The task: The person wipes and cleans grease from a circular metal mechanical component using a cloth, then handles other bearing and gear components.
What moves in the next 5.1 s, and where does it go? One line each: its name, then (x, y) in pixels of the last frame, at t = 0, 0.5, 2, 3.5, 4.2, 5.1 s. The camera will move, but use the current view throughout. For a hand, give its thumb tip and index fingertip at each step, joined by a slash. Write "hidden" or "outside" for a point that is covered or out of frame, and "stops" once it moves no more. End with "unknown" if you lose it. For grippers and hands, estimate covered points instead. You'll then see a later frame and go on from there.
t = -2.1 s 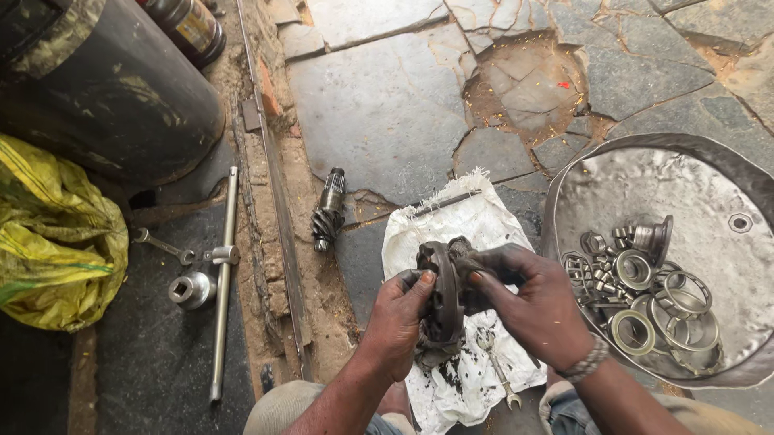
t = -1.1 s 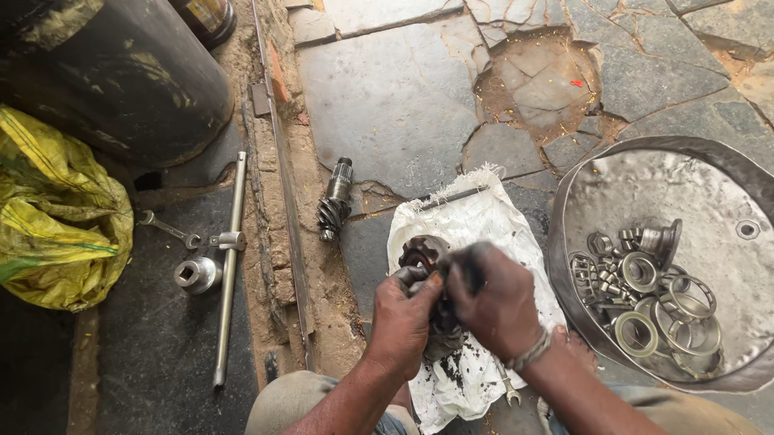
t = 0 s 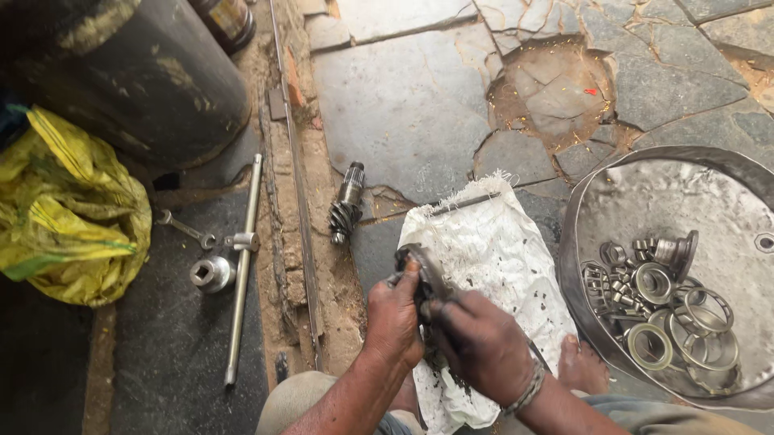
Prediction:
notched circular metal ring: (421, 280) (419, 279) (415, 287) (460, 310) (447, 291) (443, 299)
greasy dark rag: (443, 332) (460, 326) (447, 331) (482, 277) (455, 335) (461, 349)
left hand: (411, 261)/(425, 271) (389, 249)/(409, 258) (389, 259)/(402, 273) (449, 275)/(466, 296) (430, 260)/(452, 280) (423, 253)/(442, 275)
right hand: (432, 327)/(432, 306) (477, 303)/(478, 294) (441, 346)/(446, 335) (477, 279)/(476, 264) (457, 323)/(449, 308) (471, 298)/(477, 289)

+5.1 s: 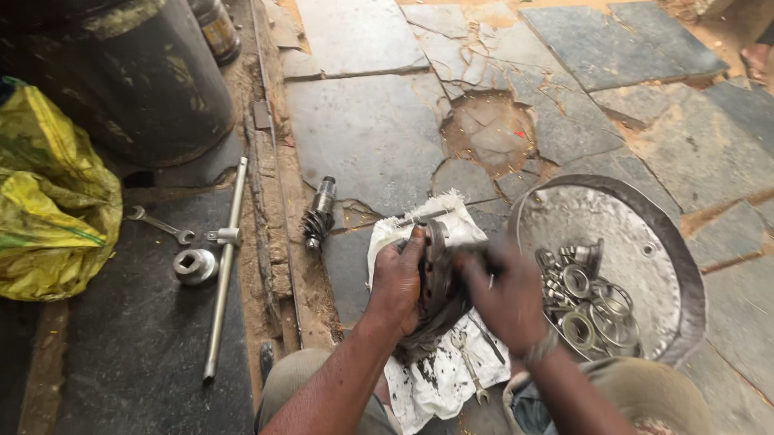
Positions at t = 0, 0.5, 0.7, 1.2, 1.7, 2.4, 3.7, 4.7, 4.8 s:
notched circular metal ring: (433, 268) (434, 267) (434, 265) (433, 269) (429, 274) (419, 254) (414, 263) (425, 264) (428, 262)
greasy dark rag: (452, 302) (430, 318) (436, 315) (432, 318) (483, 285) (426, 308) (427, 331) (431, 319) (434, 316)
left hand: (418, 229)/(432, 249) (418, 231)/(429, 251) (425, 227)/(431, 248) (423, 231)/(429, 258) (407, 232)/(419, 242) (415, 233)/(416, 247) (392, 223)/(401, 236) (399, 226)/(414, 231) (403, 235)/(422, 244)
right hand: (462, 258)/(465, 253) (435, 308)/(434, 299) (445, 277)/(449, 268) (442, 297)/(447, 294) (532, 262)/(521, 258) (433, 271)/(428, 259) (439, 305)/(439, 301) (443, 297)/(450, 277) (443, 295)/(450, 276)

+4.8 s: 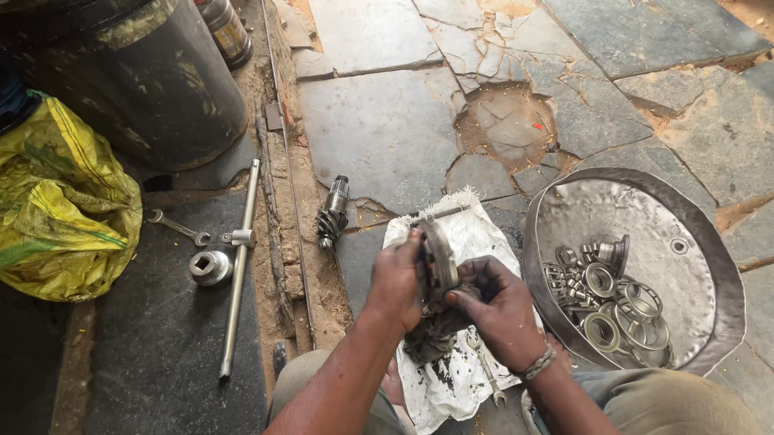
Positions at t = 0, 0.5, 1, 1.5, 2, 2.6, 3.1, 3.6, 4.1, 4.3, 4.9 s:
notched circular metal ring: (435, 262) (447, 264) (440, 258) (431, 259) (432, 247) (439, 254) (438, 251) (454, 270) (433, 259) (427, 257) (409, 258)
greasy dark rag: (443, 317) (467, 273) (438, 321) (443, 290) (441, 304) (444, 304) (445, 300) (460, 305) (438, 312) (434, 314) (435, 329)
left hand: (410, 235)/(430, 243) (432, 234)/(446, 251) (423, 231)/(436, 246) (423, 226)/(437, 235) (423, 224)/(436, 242) (435, 239)/(440, 250) (434, 244)/(436, 257) (445, 248)/(449, 262) (418, 228)/(430, 245) (414, 226)/(423, 240) (372, 222)/(398, 224)
right hand: (452, 295)/(459, 276) (486, 238)/(486, 223) (453, 313)/(440, 290) (454, 251)/(456, 244) (447, 241)/(448, 231) (441, 273)/(450, 270) (453, 251)/(465, 257) (463, 207)/(472, 209) (438, 266)/(450, 263) (431, 259)/(443, 259) (464, 313)/(469, 313)

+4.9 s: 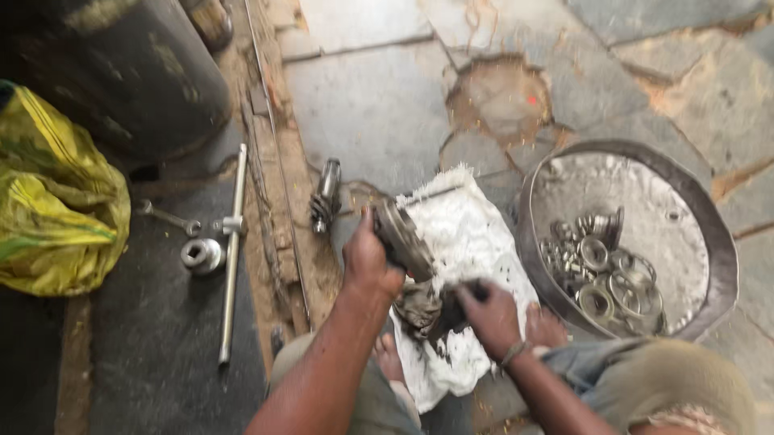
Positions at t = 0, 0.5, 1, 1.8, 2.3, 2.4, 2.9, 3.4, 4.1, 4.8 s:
notched circular metal ring: (403, 240) (435, 238) (437, 249) (437, 250) (440, 252) (438, 253) (434, 252) (441, 262) (430, 236) (432, 238)
greasy dark rag: (433, 309) (448, 298) (441, 302) (437, 301) (434, 306) (435, 307) (435, 303) (436, 309) (456, 287) (453, 260)
left hand: (364, 207)/(390, 208) (406, 204)/(421, 213) (414, 211)/(428, 228) (418, 212)/(432, 227) (427, 213)/(435, 237) (423, 214)/(432, 233) (420, 215)/(431, 228) (436, 237)/(437, 250) (383, 206)/(408, 213) (385, 213)/(408, 212)
right hand: (461, 292)/(466, 291) (487, 264)/(476, 254) (460, 241)/(456, 228) (451, 245)/(450, 222) (459, 245)/(451, 217) (458, 250)/(449, 219) (458, 258)/(449, 227) (445, 300)/(453, 307) (479, 263)/(473, 260) (417, 285)/(406, 276)

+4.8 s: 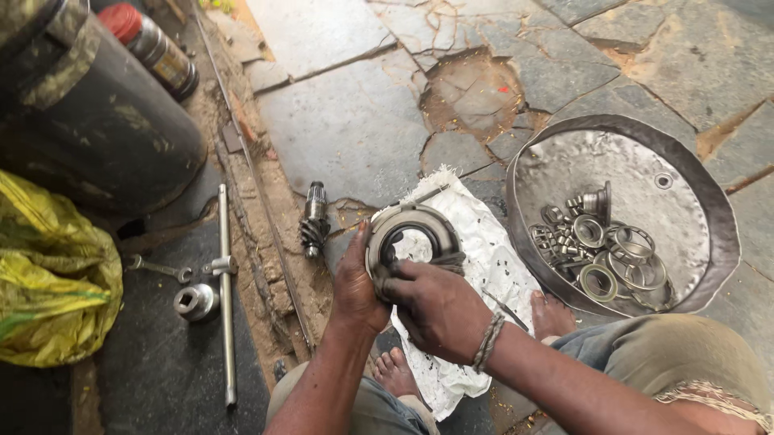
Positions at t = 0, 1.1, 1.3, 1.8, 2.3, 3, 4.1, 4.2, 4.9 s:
notched circular metal ring: (412, 248) (402, 255) (410, 256) (424, 251) (407, 242) (414, 249) (421, 229) (417, 228) (407, 250)
greasy dark rag: (433, 268) (422, 330) (425, 328) (433, 312) (483, 283) (422, 318) (420, 285) (416, 283) (447, 284)
left hand: (361, 230)/(385, 225) (372, 246)/(375, 241) (378, 235)/(384, 238) (406, 224)/(406, 239) (376, 217)/(387, 224) (420, 243)/(418, 243) (390, 243)/(404, 227) (387, 233)/(405, 232) (389, 231)/(390, 226)
right hand: (400, 299)/(387, 292) (417, 310)/(404, 298) (421, 309)/(408, 297) (450, 269)/(442, 263) (566, 247)/(534, 228) (431, 279)/(417, 257) (426, 236)/(412, 229) (423, 237)/(408, 231) (473, 236)/(469, 225)

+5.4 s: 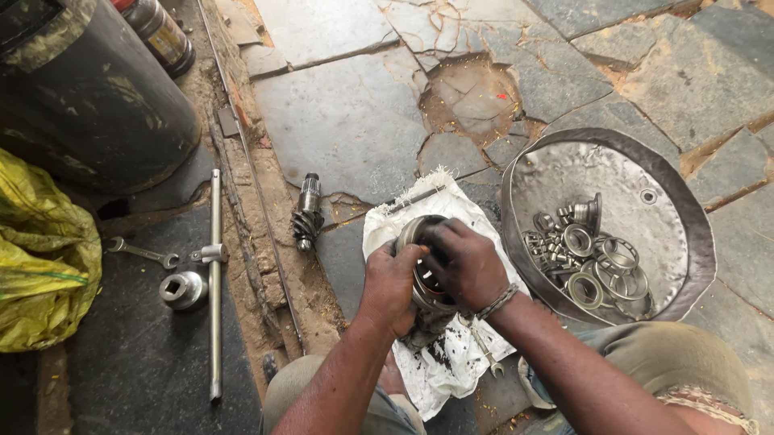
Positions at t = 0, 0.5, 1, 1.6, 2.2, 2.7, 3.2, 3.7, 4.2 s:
notched circular metal ring: (426, 262) (424, 256) (429, 261) (427, 265) (434, 268) (441, 239) (422, 241) (426, 249) (432, 259)
greasy dark rag: (431, 317) (431, 317) (432, 319) (433, 316) (439, 316) (450, 278) (497, 292) (432, 316) (437, 318)
left hand: (422, 248)/(426, 241) (420, 248)/(422, 239) (425, 255)/(426, 243) (427, 255)/(426, 246) (435, 263)/(436, 252) (434, 251)/(433, 230) (395, 242)/(403, 214) (418, 252)/(422, 228) (429, 260)/(431, 232)
right hand: (425, 254)/(425, 232) (430, 242)/(436, 234) (430, 260)/(444, 250) (446, 271)/(431, 249) (434, 291)/(436, 295) (462, 236)/(447, 232) (542, 245)/(527, 244) (443, 241)/(443, 216) (449, 230)/(457, 216)

